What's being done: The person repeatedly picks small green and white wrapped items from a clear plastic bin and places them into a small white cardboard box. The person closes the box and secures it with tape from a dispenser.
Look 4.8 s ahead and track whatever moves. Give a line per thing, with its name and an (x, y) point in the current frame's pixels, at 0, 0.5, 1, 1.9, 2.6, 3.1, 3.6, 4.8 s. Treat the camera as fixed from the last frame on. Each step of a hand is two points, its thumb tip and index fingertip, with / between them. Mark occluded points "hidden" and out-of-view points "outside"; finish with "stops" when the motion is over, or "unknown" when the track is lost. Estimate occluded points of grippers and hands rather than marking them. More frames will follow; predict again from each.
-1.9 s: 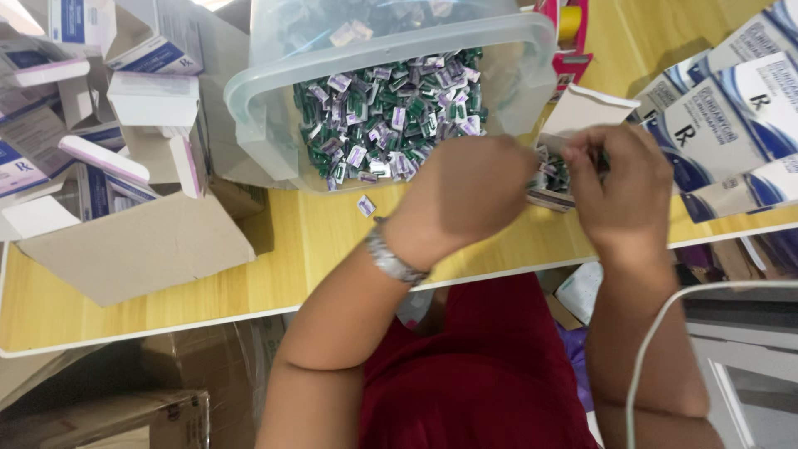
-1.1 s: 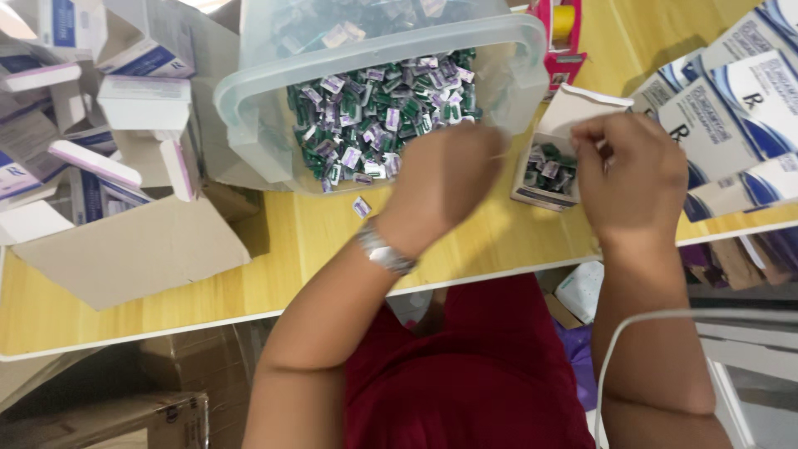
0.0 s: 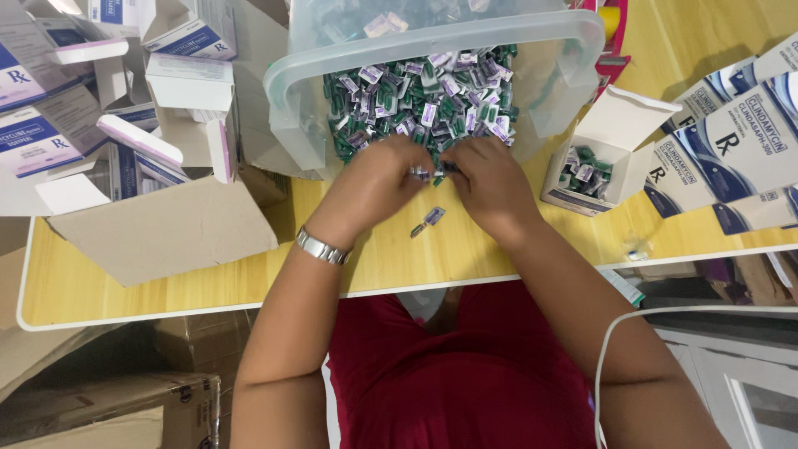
dark green wrapped capsule: (418, 231) (418, 231) (418, 231) (416, 226) (471, 236) hidden hidden hidden
left hand: (423, 183)/(429, 170) (423, 177)/(422, 164) (417, 173)/(424, 169) (422, 242)/(424, 228) (459, 239)/(455, 236) (597, 161)/(592, 165) (541, 154)/(549, 148) (437, 161)/(447, 152)
right hand: (453, 177)/(447, 158) (469, 177)/(464, 163) (483, 202)/(477, 183) (447, 241)/(444, 224) (604, 143)/(611, 138) (659, 137)/(641, 132) (576, 183)/(575, 182) (481, 183)/(471, 170)

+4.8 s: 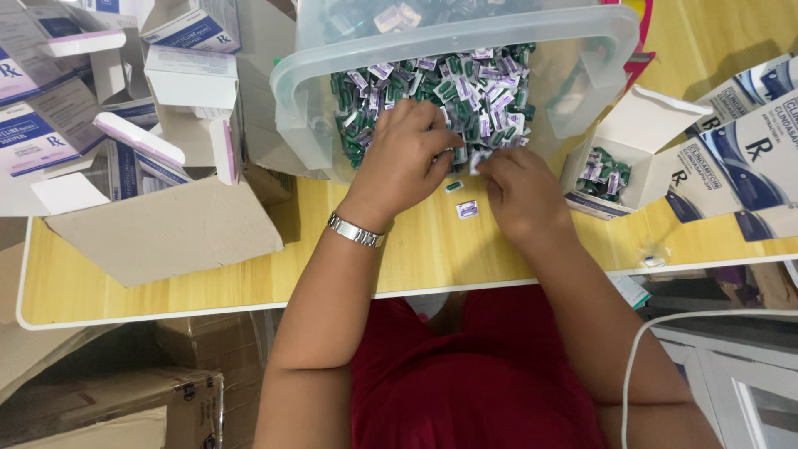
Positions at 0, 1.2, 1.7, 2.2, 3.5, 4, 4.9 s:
green and white wrapped capsule: (454, 187) (454, 187) (454, 187) (454, 187) (454, 187) (447, 218) (456, 225)
bunch of wrapped capsules: hidden (502, 201) (521, 208) (529, 233) hidden hidden hidden
left hand: (445, 157)/(455, 148) (456, 172)/(466, 173) (446, 200)/(465, 192) (450, 195)/(466, 186) (431, 164)/(443, 164) (423, 156)/(436, 154) (423, 156)/(439, 154)
right hand: (489, 180)/(479, 167) (529, 178)/(491, 173) (493, 206)/(490, 200) (489, 241)/(509, 236) (471, 220)/(475, 183) (450, 230)/(448, 209) (495, 175)/(491, 165)

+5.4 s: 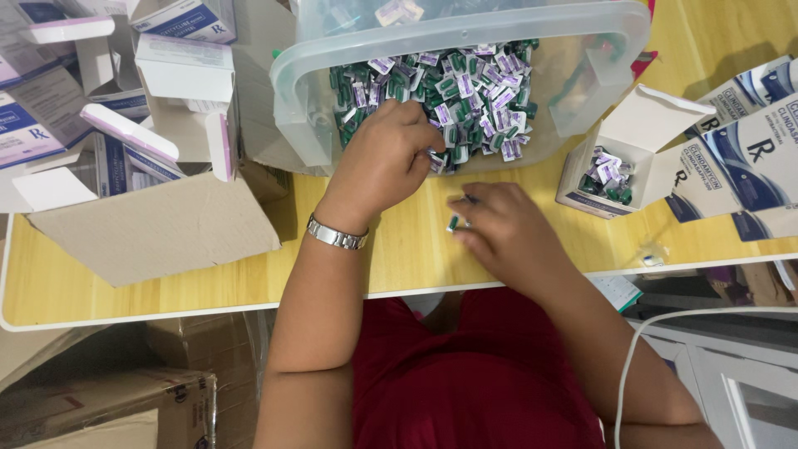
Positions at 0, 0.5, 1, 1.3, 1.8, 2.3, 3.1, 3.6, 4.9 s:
bunch of wrapped capsules: hidden hidden hidden (495, 197) (497, 213) (491, 219) (592, 157) hidden hidden
left hand: (420, 153)/(436, 151) (421, 154)/(435, 153) (423, 155)/(437, 155) (450, 192)/(458, 184) (468, 232)/(470, 201) (471, 228)/(473, 213) (461, 202)/(455, 205) (585, 197)/(593, 188) (427, 166)/(426, 144)
right hand: (464, 239)/(458, 208) (469, 233)/(453, 224) (462, 217)/(454, 213) (490, 199)/(492, 188) (489, 222)/(489, 193) (488, 226)/(487, 214) (598, 163)/(598, 150) (652, 167)/(638, 155) (453, 172)/(439, 129)

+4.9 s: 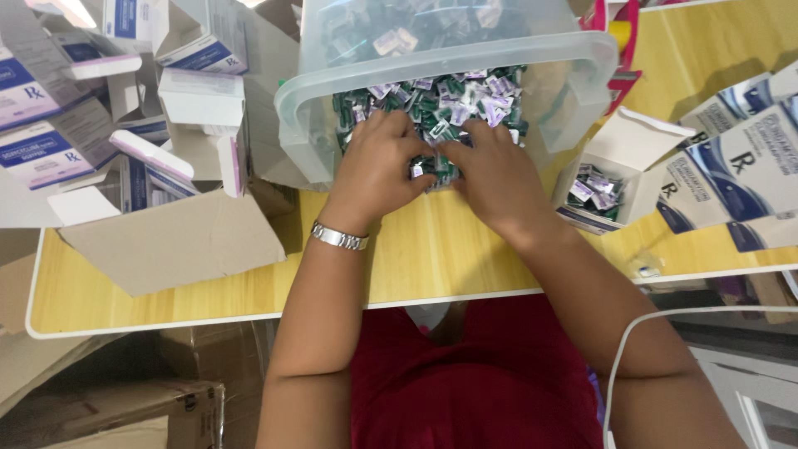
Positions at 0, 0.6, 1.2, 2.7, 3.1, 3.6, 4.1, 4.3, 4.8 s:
bunch of wrapped capsules: hidden (466, 145) (460, 164) (606, 185) hidden hidden hidden hidden hidden
bunch of wrapped capsules: hidden (443, 208) (443, 208) (443, 208) (437, 208) (465, 214) (480, 225) (473, 228) (503, 236)
left hand: (429, 182)/(428, 161) (430, 164)/(427, 158) (423, 150)/(423, 144) (443, 159)/(442, 164) (437, 144)/(435, 150) (450, 156)/(446, 159) (464, 181)/(464, 178) (475, 219)/(478, 208) (478, 219)/(468, 205)
right hand: (455, 187)/(440, 147) (464, 145)/(463, 134) (492, 131)/(447, 143) (598, 183)/(603, 176) (458, 221)/(439, 203) (471, 220)/(473, 213) (511, 194)/(490, 193) (501, 191)/(476, 190) (509, 213)/(502, 206)

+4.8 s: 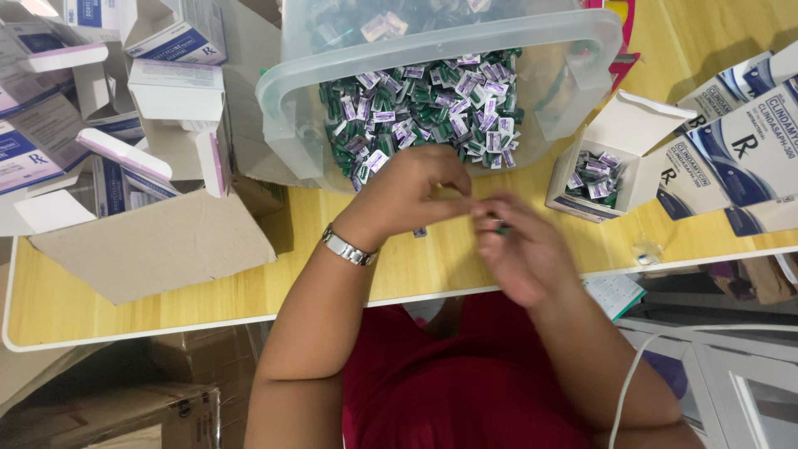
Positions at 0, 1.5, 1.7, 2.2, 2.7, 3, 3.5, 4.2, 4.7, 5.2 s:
bunch of wrapped capsules: hidden hidden (429, 230) (437, 232) (477, 219) (474, 215) (474, 217) (474, 221) (664, 156) hidden
left hand: (474, 210)/(463, 196) (392, 182)/(403, 173) (401, 187)/(404, 181) (399, 199)/(405, 192) (412, 197)/(408, 195) (399, 200)/(401, 201) (413, 208)/(417, 208) (462, 214)/(484, 207) (434, 153)/(435, 146) (435, 180)/(420, 166)
right hand: (504, 202)/(496, 196) (425, 234)/(410, 210) (434, 239)/(427, 223) (444, 238)/(440, 227) (494, 207)/(482, 196) (509, 178)/(471, 185) (450, 235)/(460, 222) (499, 189)/(472, 191) (638, 155)/(650, 146) (608, 163)/(595, 152)

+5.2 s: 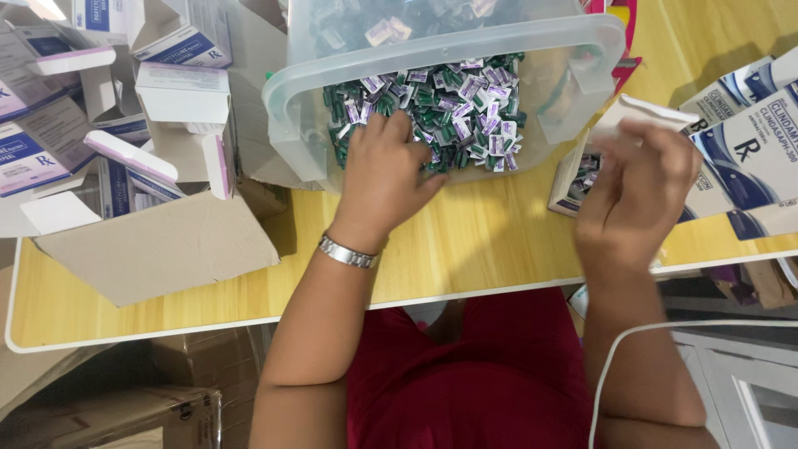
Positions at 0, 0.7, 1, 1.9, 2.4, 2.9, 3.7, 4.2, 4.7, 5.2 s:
bunch of wrapped capsules: hidden hidden hidden hidden hidden (489, 191) (623, 184) (599, 154) hidden hidden
left hand: (437, 183)/(422, 170) (426, 166)/(433, 167) (456, 176)/(458, 165) (402, 195)/(420, 186) (413, 196)/(429, 197) (422, 207)/(429, 200) (424, 212)/(423, 201) (417, 184)/(414, 169) (413, 157)/(404, 147) (425, 165)/(430, 152)
right hand: (610, 167)/(597, 155) (493, 197)/(481, 193) (501, 186)/(496, 160) (488, 189)/(479, 178) (467, 182)/(456, 158) (474, 197)/(471, 185) (640, 158)/(649, 148) (618, 157)/(596, 143) (575, 162)/(573, 152) (488, 182)/(472, 145)

